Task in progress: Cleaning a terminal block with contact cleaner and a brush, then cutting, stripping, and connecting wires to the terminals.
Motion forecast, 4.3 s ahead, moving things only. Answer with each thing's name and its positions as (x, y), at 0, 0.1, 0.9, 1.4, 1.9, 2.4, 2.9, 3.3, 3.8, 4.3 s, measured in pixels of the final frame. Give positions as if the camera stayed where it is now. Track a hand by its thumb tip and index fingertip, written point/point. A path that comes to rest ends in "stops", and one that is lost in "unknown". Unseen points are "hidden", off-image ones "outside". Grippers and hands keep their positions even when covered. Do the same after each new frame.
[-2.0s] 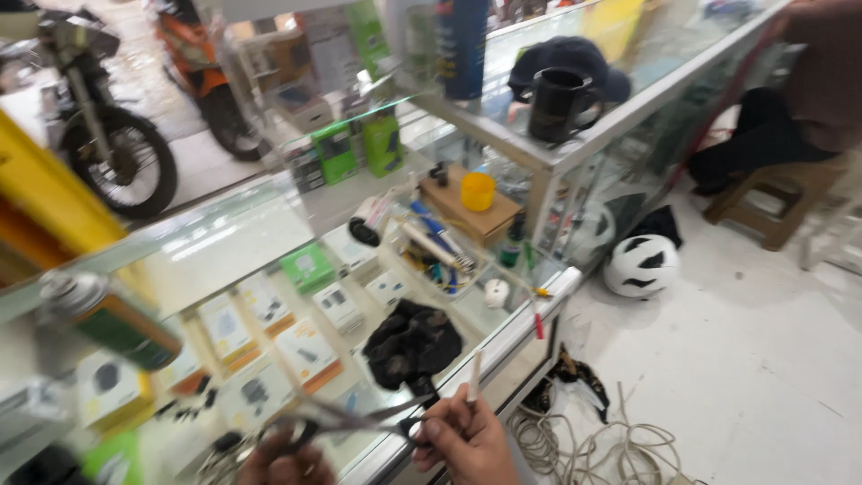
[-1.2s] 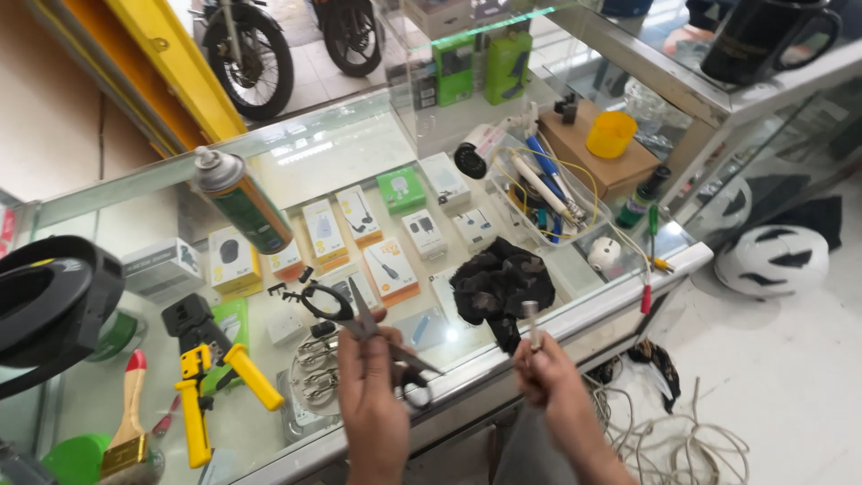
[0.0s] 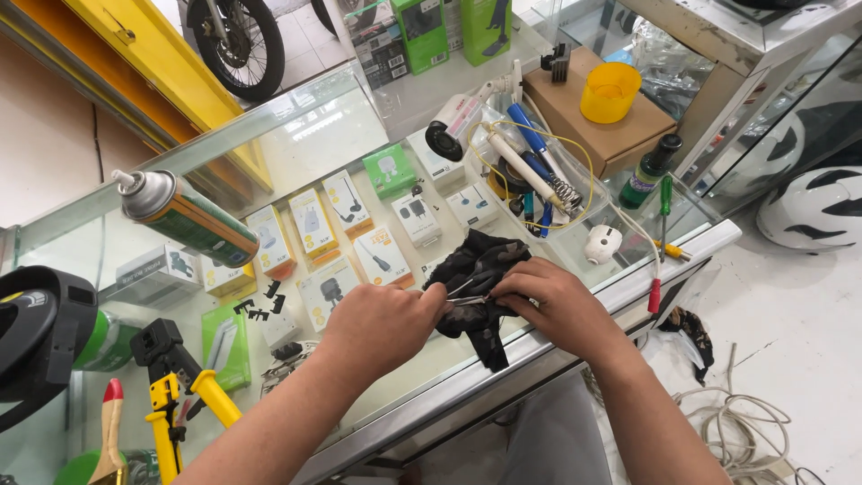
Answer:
black-handled scissors: (444, 300) (445, 299) (455, 302) (458, 302) (430, 278) (455, 300) (455, 300) (462, 300) (465, 303) (462, 308)
left hand: (431, 306)/(420, 312) (431, 304)/(422, 309) (436, 306)/(423, 310) (434, 307)/(427, 311) (415, 282)/(402, 291) (441, 303)/(428, 311) (442, 306)/(429, 308) (443, 310)/(435, 311) (427, 310)/(427, 320) (429, 319)/(427, 326)
right hand: (498, 298)/(487, 293) (499, 295)/(489, 295) (502, 300)/(495, 305) (505, 299)/(497, 304) (507, 300)/(502, 299) (501, 293)/(492, 293) (499, 293)/(488, 292) (501, 294)/(495, 296) (503, 295)/(495, 299) (505, 291)/(510, 300)

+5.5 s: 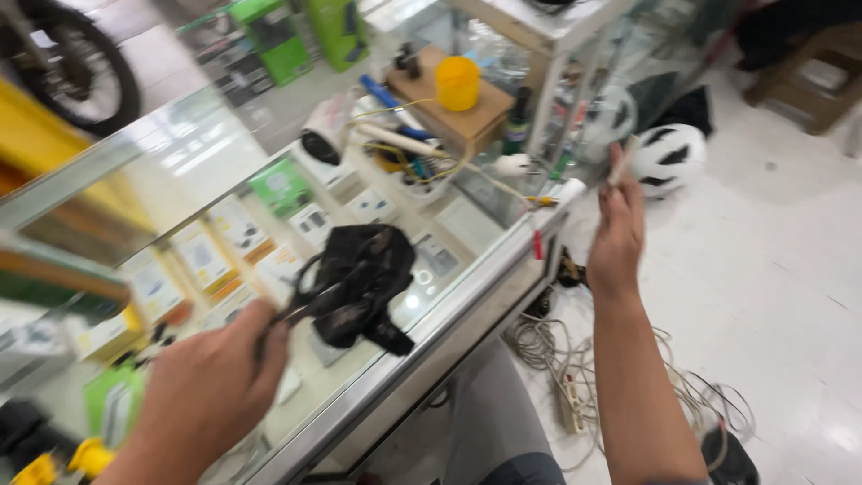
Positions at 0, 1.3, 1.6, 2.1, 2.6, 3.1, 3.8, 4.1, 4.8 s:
black-handled scissors: (290, 317) (274, 372) (253, 362) (270, 325) (329, 306) (306, 328) stops
short whitish cable piece (outer sheath): (621, 163) (324, 352) (259, 404) (294, 340) (317, 332) (259, 360) (244, 442) (235, 481) (102, 468)
left hand: (282, 332)/(266, 339) (232, 437)/(225, 438) (236, 431)/(225, 428) (269, 362)/(260, 342) (293, 350)/(306, 306) (295, 373)/(302, 373) (289, 440)/(268, 473) (296, 471)/outside (143, 479)/outside
right hand: (611, 192)/(617, 156) (343, 351)/(330, 357) (293, 402)/(293, 427) (344, 374)/(313, 338) (376, 336)/(365, 326) (328, 356)/(324, 351) (305, 418)/(349, 420) (316, 447)/(361, 440) (410, 240)/(425, 255)

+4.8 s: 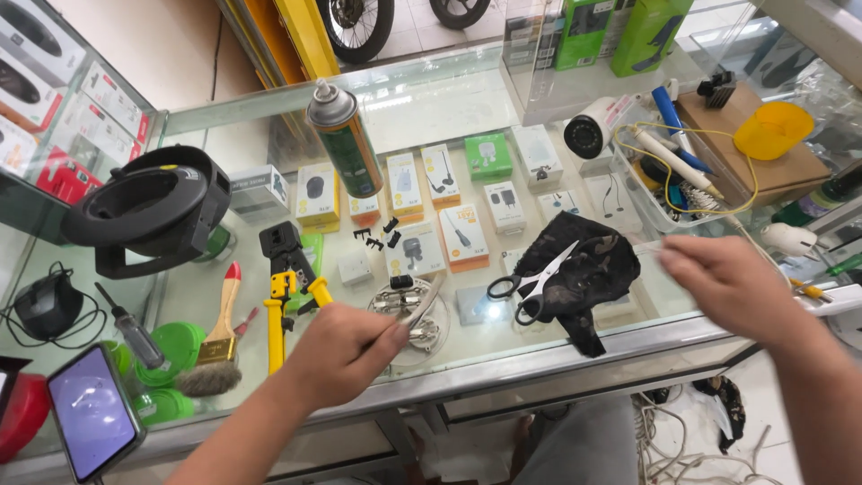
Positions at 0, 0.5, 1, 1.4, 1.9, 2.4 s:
short whitish cable piece (outer sheath): (423, 303) (449, 286) (462, 318) (497, 230) (465, 221) (465, 221)
thin red and white wire: (646, 247) (491, 259) (457, 271) stops
short dark grey cable sleeve: hidden hidden hidden (456, 333) (472, 323) hidden
left hand: (403, 328)/(362, 358) (446, 319)/(469, 344) (449, 351)/(437, 380) (438, 364)/(426, 388) (451, 359)/(440, 389) (409, 413)/(404, 444)
right hand: (661, 257)/(662, 278) (506, 264)/(505, 244) (478, 312)/(462, 325) (516, 234)/(513, 231) (464, 336)/(454, 350) (546, 226)/(547, 230)

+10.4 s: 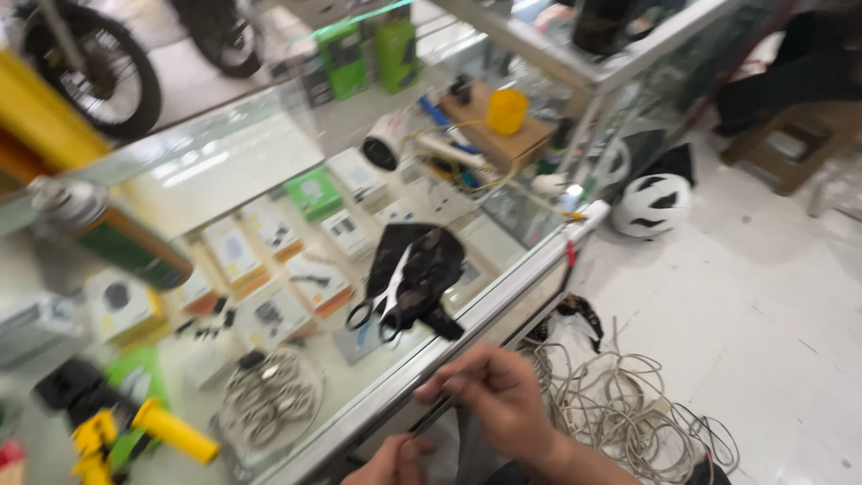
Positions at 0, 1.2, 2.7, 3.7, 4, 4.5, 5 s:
thin black wire: (431, 415) (437, 364) (329, 353) (318, 296) (239, 388) (223, 400) (232, 393)
round white socket terminal block: (271, 396) (271, 396) (267, 405) (289, 395) stops
left hand: (408, 438)/(429, 447) (412, 474)/(427, 469) outside/(258, 463) (191, 437)/(202, 410) (201, 430)/(210, 406) (203, 425)/(210, 404) (219, 414)/(223, 405)
right hand: (449, 379)/(445, 378) (477, 318)/(485, 314) (341, 354)/(343, 371) (344, 303)/(332, 292) (257, 369)/(257, 369) (252, 367)/(249, 381) (252, 365)/(242, 379)

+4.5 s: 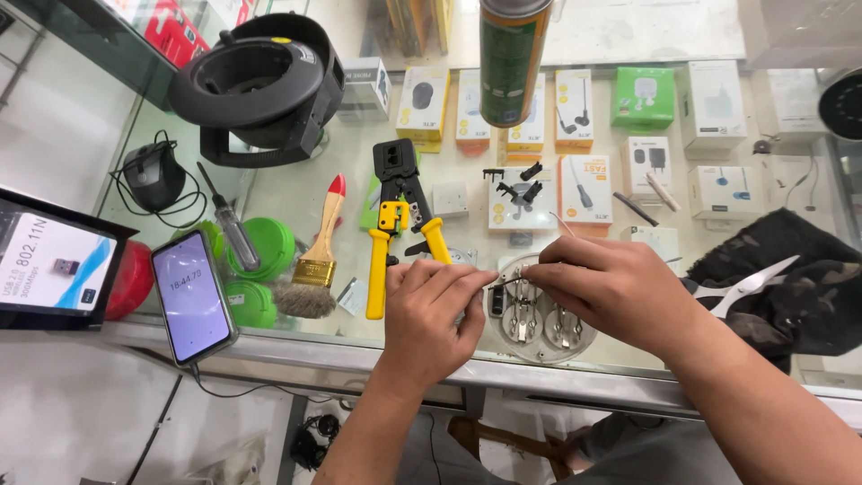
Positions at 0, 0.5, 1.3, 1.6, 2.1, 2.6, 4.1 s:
thin black wire: (505, 280) (514, 279) (528, 301) (524, 298) (522, 299) (535, 299) (537, 269)
left hand: (480, 289)/(496, 276) (493, 289)/(501, 284) (493, 289)/(499, 287) (495, 291)/(501, 288) (494, 291)/(500, 288) (492, 292)/(498, 289) (502, 286)/(509, 280)
right hand: (545, 270)/(535, 280) (546, 267)/(530, 274) (575, 286)/(556, 292) (580, 267)/(549, 291) (594, 274)/(536, 300) (580, 296)/(563, 282) (582, 261)/(563, 261)

